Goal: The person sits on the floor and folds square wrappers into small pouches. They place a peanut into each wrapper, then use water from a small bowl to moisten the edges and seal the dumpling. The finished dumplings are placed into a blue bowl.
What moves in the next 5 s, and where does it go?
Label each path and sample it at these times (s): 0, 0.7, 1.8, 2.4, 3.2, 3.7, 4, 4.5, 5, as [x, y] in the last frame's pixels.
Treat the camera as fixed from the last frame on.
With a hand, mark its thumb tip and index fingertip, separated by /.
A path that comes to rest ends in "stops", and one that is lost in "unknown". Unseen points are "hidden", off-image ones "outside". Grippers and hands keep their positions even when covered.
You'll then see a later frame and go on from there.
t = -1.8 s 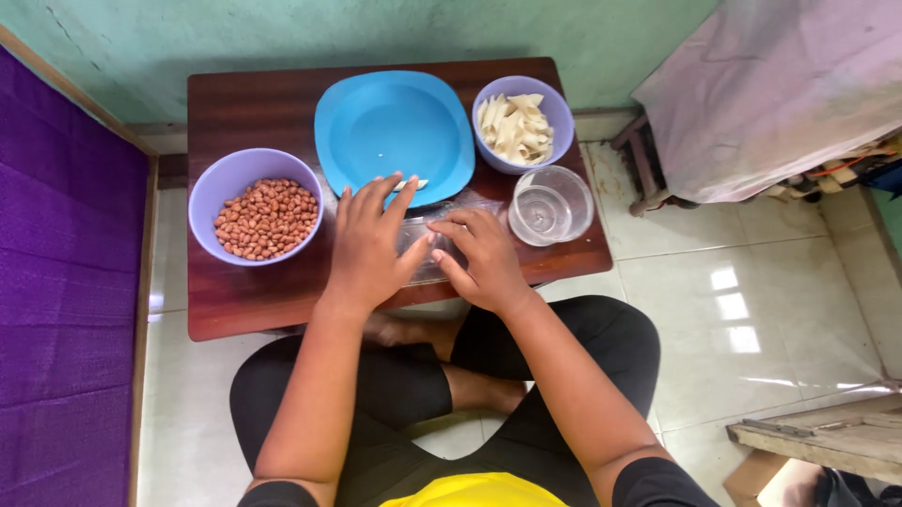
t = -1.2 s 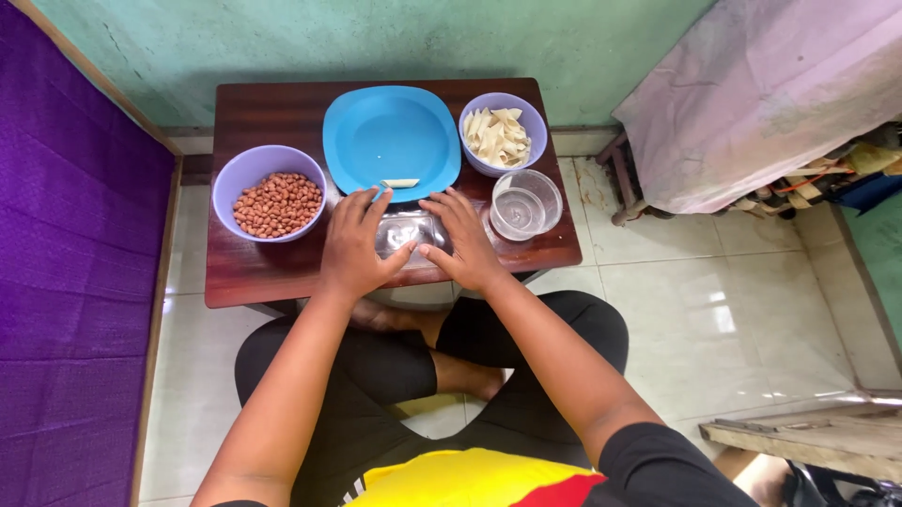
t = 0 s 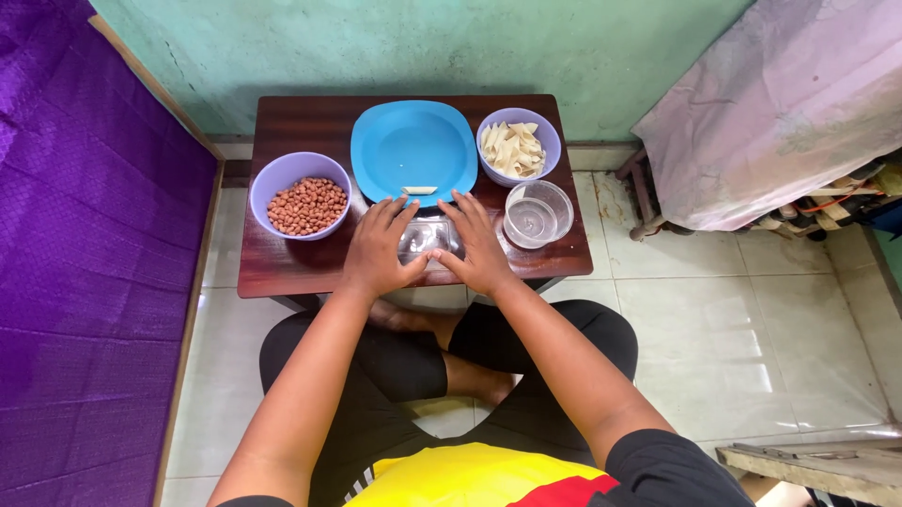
left hand: [427, 258]/[418, 202] [426, 253]/[418, 202] [424, 240]/[415, 214] [286, 215]/[271, 167] [310, 243]/[292, 203] [291, 224]/[286, 207] stops
right hand: [432, 255]/[437, 204] [432, 253]/[439, 202] [433, 253]/[442, 205] [321, 204]/[299, 164] [322, 230]/[315, 196] [313, 227]/[308, 200] [311, 222]/[305, 200] [308, 217]/[300, 199] [304, 219]/[297, 197]

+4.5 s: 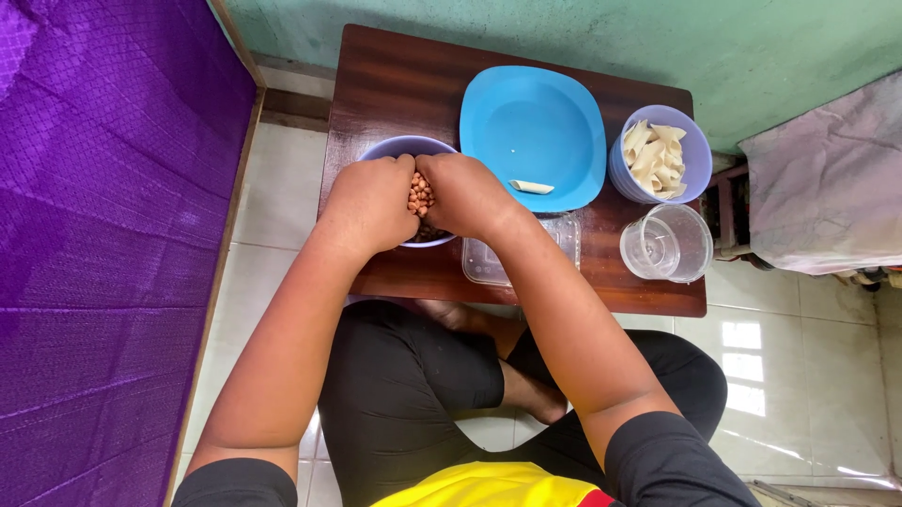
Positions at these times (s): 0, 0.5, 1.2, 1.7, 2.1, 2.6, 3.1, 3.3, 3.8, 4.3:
handful of red-skinned peanuts: [420, 194] [422, 192] [426, 190] [430, 187] [433, 186] [427, 200] [412, 187] [410, 190] [418, 213] [420, 212]
left hand: [406, 208]/[399, 184] [403, 211]/[400, 182] [408, 208]/[404, 178] [408, 205]/[407, 178] [401, 202]/[407, 180] [398, 186]/[420, 185] [394, 218]/[397, 211] [399, 213]/[403, 190] [411, 235]/[397, 187] [407, 225]/[400, 192]
right hand: [429, 209]/[423, 184] [428, 212]/[422, 183] [427, 215]/[427, 183] [425, 214]/[428, 184] [425, 212]/[428, 183] [432, 188]/[421, 177] [432, 228]/[428, 221] [432, 208]/[425, 197] [426, 231]/[428, 182] [422, 227]/[429, 185]

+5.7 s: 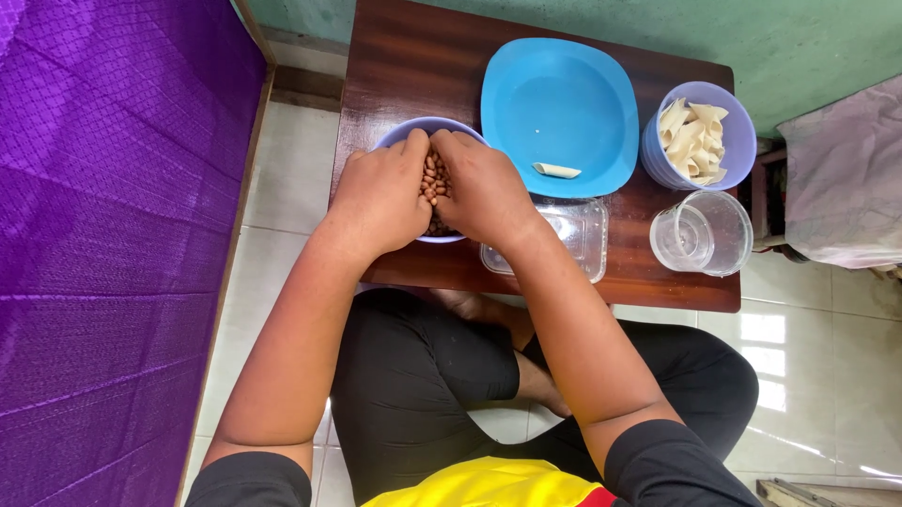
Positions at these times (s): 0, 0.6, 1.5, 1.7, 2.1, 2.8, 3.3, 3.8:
handful of red-skinned peanuts: [434, 177] [436, 181] [430, 179] [429, 183] [432, 197] [432, 182] stops
right hand: [441, 197]/[433, 156] [432, 204]/[422, 148] [444, 199]/[416, 132] [439, 210]/[417, 137] [427, 229]/[423, 138] [432, 200]/[437, 159] [437, 193]/[421, 123] [447, 210]/[422, 124]

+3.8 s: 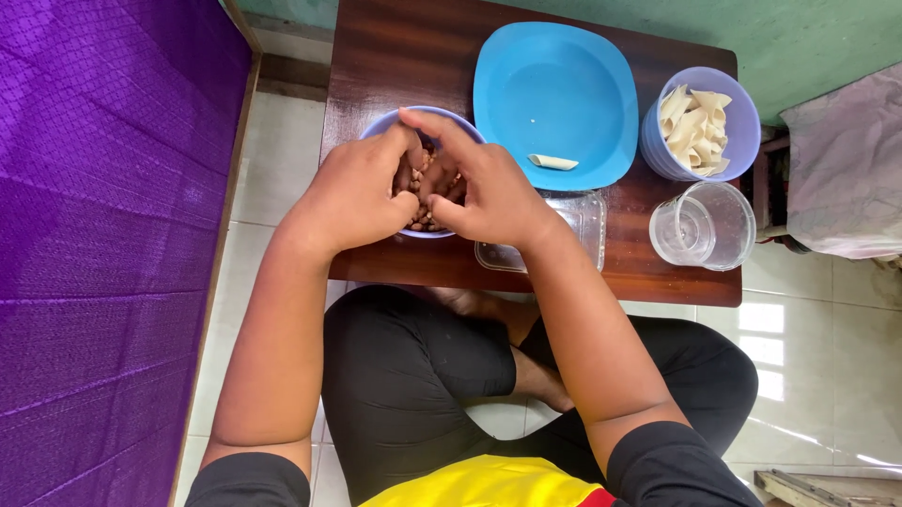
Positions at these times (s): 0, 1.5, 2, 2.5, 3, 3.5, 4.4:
left hand: [403, 203]/[406, 174] [400, 188]/[400, 161] [400, 187]/[409, 150] [393, 191]/[408, 152] [391, 191]/[415, 144] [398, 199]/[404, 199] [396, 195]/[393, 175]
right hand: [437, 205]/[408, 115] [425, 186]/[432, 156] [426, 187]/[404, 112] [440, 187]/[402, 103] [456, 175]/[411, 105] [449, 203]/[424, 181] [429, 200]/[417, 174]

